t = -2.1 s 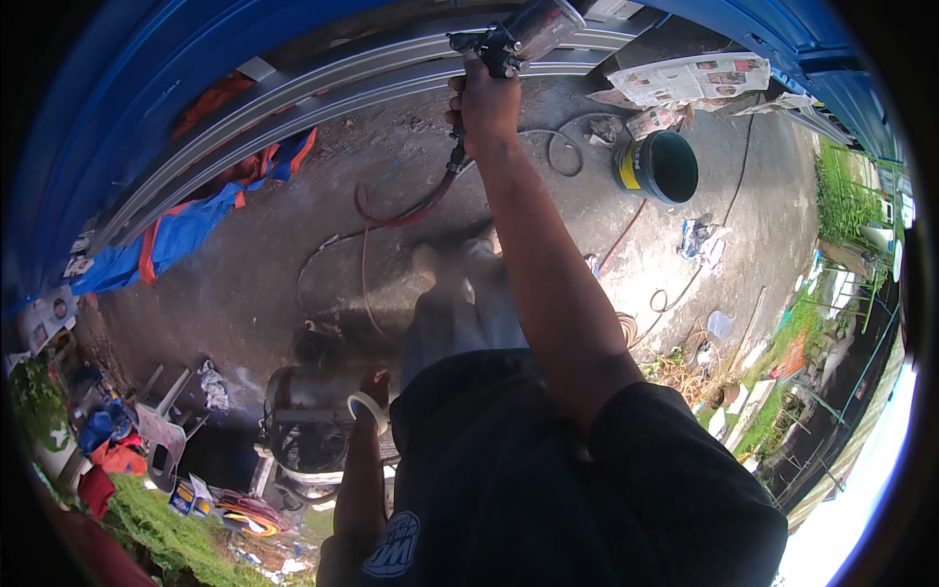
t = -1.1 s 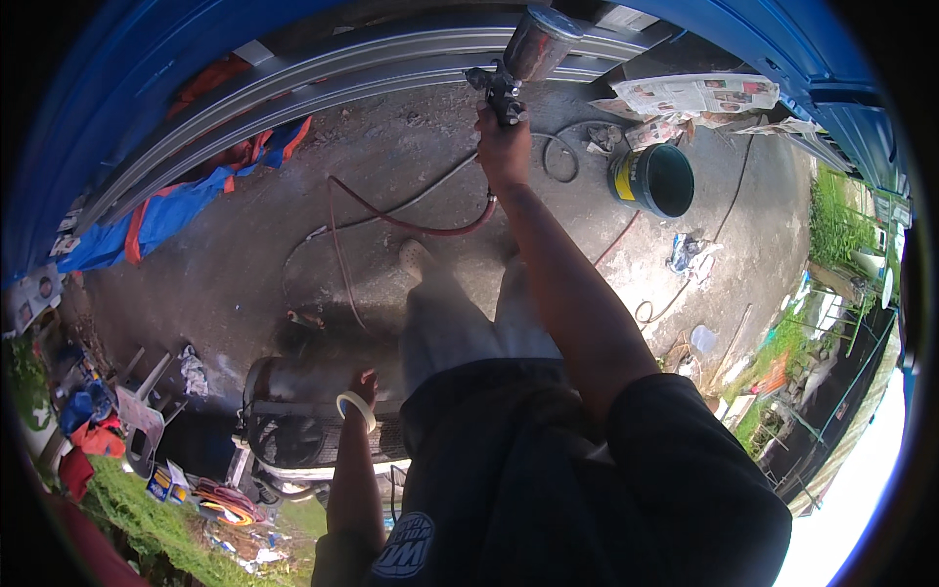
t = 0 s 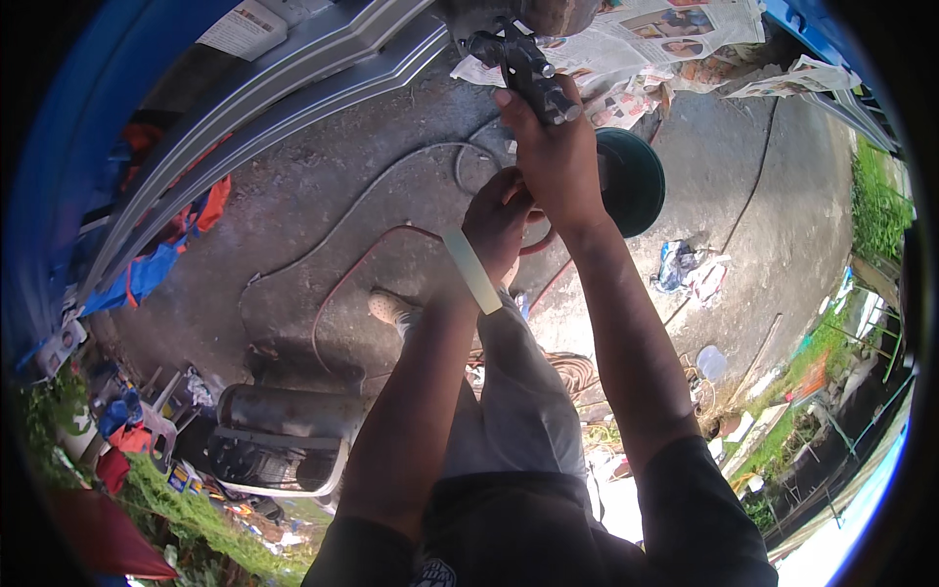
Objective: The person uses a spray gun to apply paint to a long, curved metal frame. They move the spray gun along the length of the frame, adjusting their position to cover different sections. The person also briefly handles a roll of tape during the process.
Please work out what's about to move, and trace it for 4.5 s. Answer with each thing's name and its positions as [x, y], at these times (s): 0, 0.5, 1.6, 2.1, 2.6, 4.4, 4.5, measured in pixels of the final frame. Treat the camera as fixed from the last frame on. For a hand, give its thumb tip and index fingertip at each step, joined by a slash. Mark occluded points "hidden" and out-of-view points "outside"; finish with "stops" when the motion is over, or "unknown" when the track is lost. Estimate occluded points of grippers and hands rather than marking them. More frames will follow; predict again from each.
metal paint spray gun: [528, 62] [480, 34] [436, 109] [488, 113] [514, 81] [441, 143] [445, 141]
red air hose: [403, 227] [431, 254] [325, 310] [381, 254] [421, 225] [390, 263] [386, 265]
left hand: [534, 188]/[542, 178] [426, 179]/[442, 185] [501, 416]/[492, 405] [515, 418]/[512, 414] [537, 150]/[549, 143] [458, 189]/[467, 175] [458, 192]/[468, 178]
right hand: [498, 97]/[520, 93] [438, 58]/[451, 68] [405, 136]/[404, 150] [466, 145]/[479, 138] [495, 99]/[504, 104] [433, 173]/[443, 153] [434, 173]/[443, 154]

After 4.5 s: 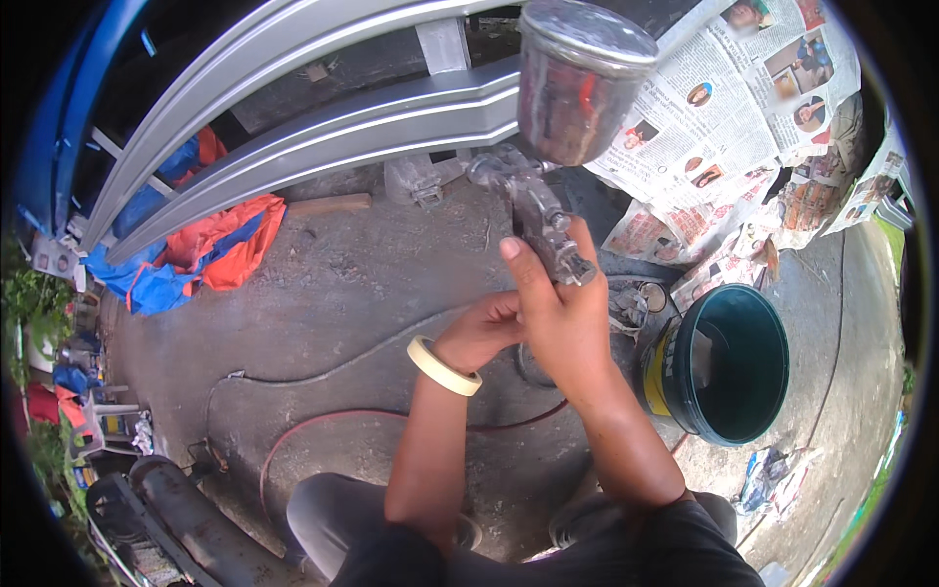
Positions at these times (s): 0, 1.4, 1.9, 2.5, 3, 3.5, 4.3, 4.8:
metal paint spray gun: [540, 194] [144, 185] [457, 27] [471, 195] [504, 211] [287, 229] [525, 210] [240, 198]
red air hose: [359, 412] [173, 438] [312, 432] [402, 453] [413, 443] [231, 415] [242, 414] [207, 414]
left hand: [535, 325]/[554, 309] [390, 330]/[394, 319] [422, 338]/[428, 327] [481, 347]/[513, 342] [498, 329]/[522, 321] [329, 320]/[340, 307] [507, 369]/[542, 366] [336, 309]/[348, 294]
right hand: [507, 246]/[528, 231] [141, 231]/[171, 196] [397, 118]/[452, 120] [426, 243]/[463, 241] [463, 254]/[496, 249] [272, 271]/[297, 256] [479, 268]/[517, 262] [234, 238]/[261, 225]

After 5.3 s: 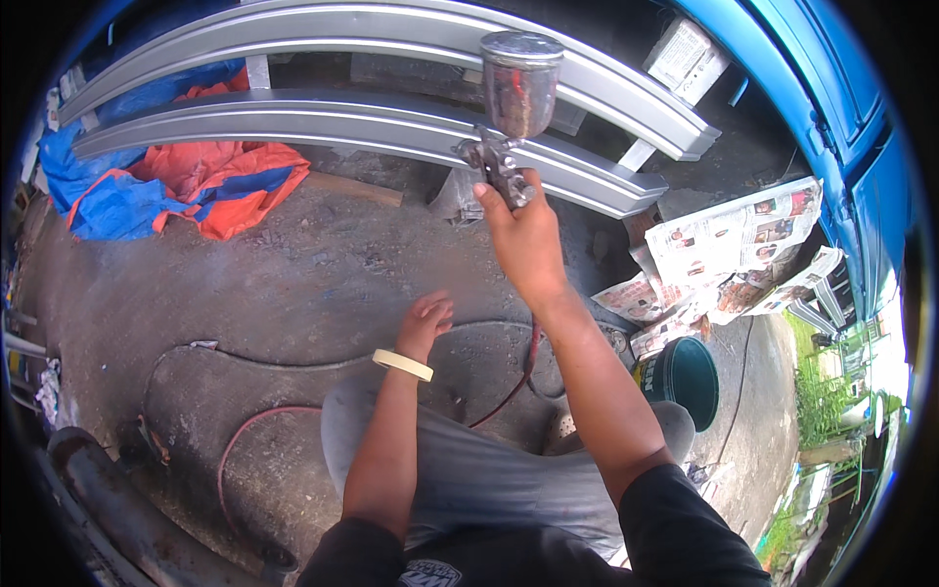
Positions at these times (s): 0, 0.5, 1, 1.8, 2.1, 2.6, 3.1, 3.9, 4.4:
metal paint spray gun: [502, 153] [724, 229] [647, 146] [266, 54] [266, 54] [273, 75] [406, 135] [271, 179] [289, 219]
red air hose: [293, 409] [313, 407] [508, 419] [253, 430] [255, 432] [253, 441] [249, 426] [219, 394] [193, 395]
left hand: [444, 303]/[444, 293] [479, 310]/[478, 301] [424, 295]/[423, 285] [341, 310]/[341, 298] [344, 307]/[344, 292] [345, 303]/[344, 294] [362, 300]/[360, 290] [387, 353]/[379, 355] [555, 408]/[534, 420]
right hand: [479, 189]/[506, 178] [709, 241]/[701, 249] [623, 166]/[628, 181] [248, 90]/[281, 86] [249, 91]/[285, 77] [256, 115]/[288, 101] [385, 177]/[414, 162] [270, 224]/[272, 196] [281, 271]/[294, 246]

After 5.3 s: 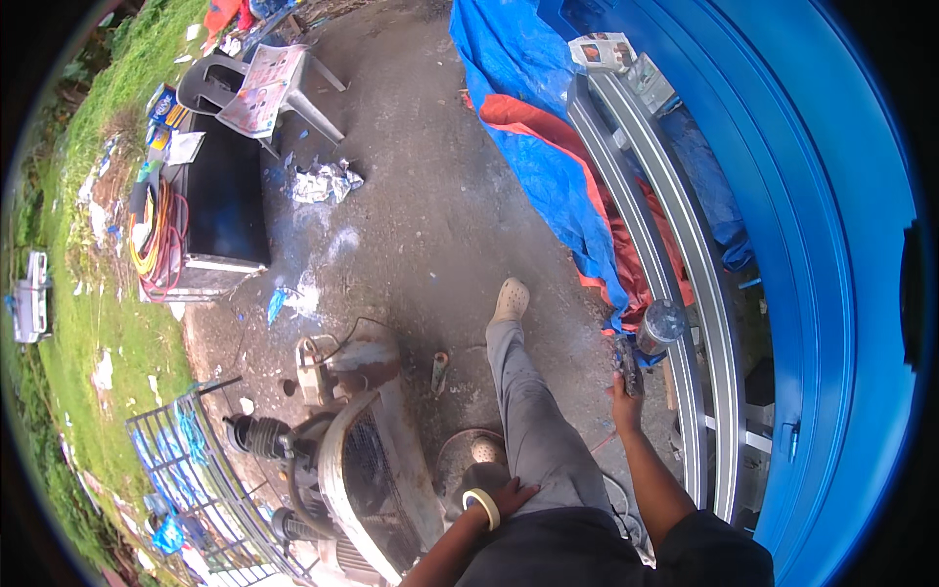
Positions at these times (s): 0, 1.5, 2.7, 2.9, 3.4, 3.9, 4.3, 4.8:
metal paint spray gun: [635, 349] [535, 137] [542, 146] [545, 140] [543, 144] [540, 146] [558, 190] [554, 187]
red air hose: [602, 443] [539, 173] [482, 187] [479, 185] [480, 187] [481, 196] [485, 226] [479, 220]
left hand: [537, 488]/[515, 482] [322, 133]/[315, 144] [435, 139]/[446, 143] [430, 138]/[442, 143] [431, 143]/[442, 147] [430, 150]/[440, 154] stops
right hand: [617, 374]/[621, 365] [511, 120]/[523, 136] [522, 140]/[537, 145] [525, 131]/[539, 139] [524, 135]/[536, 143] [521, 141]/[531, 148] [546, 175]/[548, 186] [544, 171]/[544, 180]

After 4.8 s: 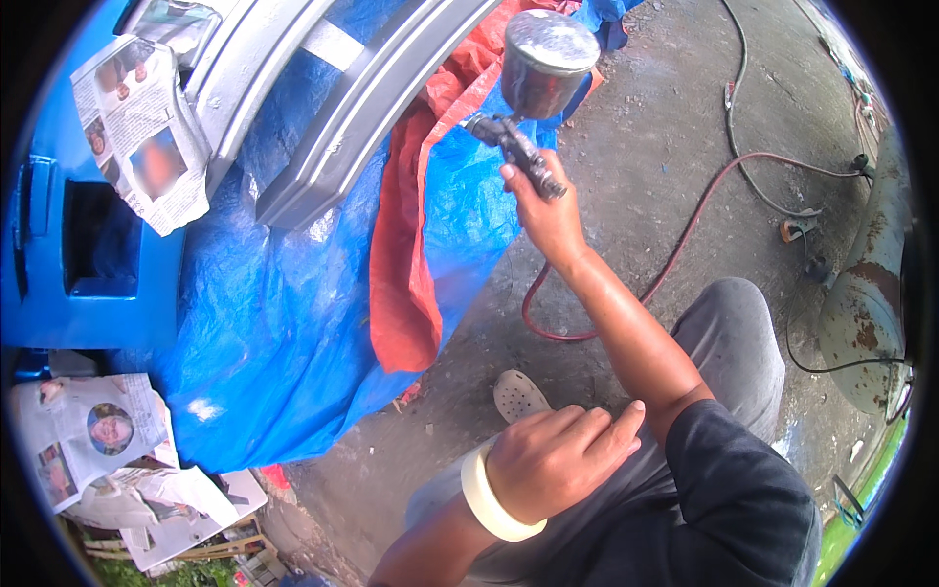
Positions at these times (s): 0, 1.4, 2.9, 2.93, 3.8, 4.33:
metal paint spray gun: [522, 135] [384, 158] [512, 98] [509, 97] [256, 205] [323, 114]
red air hose: [678, 249] [654, 249] [719, 197] [720, 196] [667, 241] [701, 211]
left hand: [625, 443]/[638, 403] [633, 455]/[645, 423] outside outside [643, 460]/[656, 430] [635, 435]/[645, 396]
right hand: [500, 170]/[515, 168] [384, 220]/[418, 193] [503, 146]/[519, 110] [498, 148]/[511, 110] [274, 261]/[290, 222] [333, 178]/[362, 137]

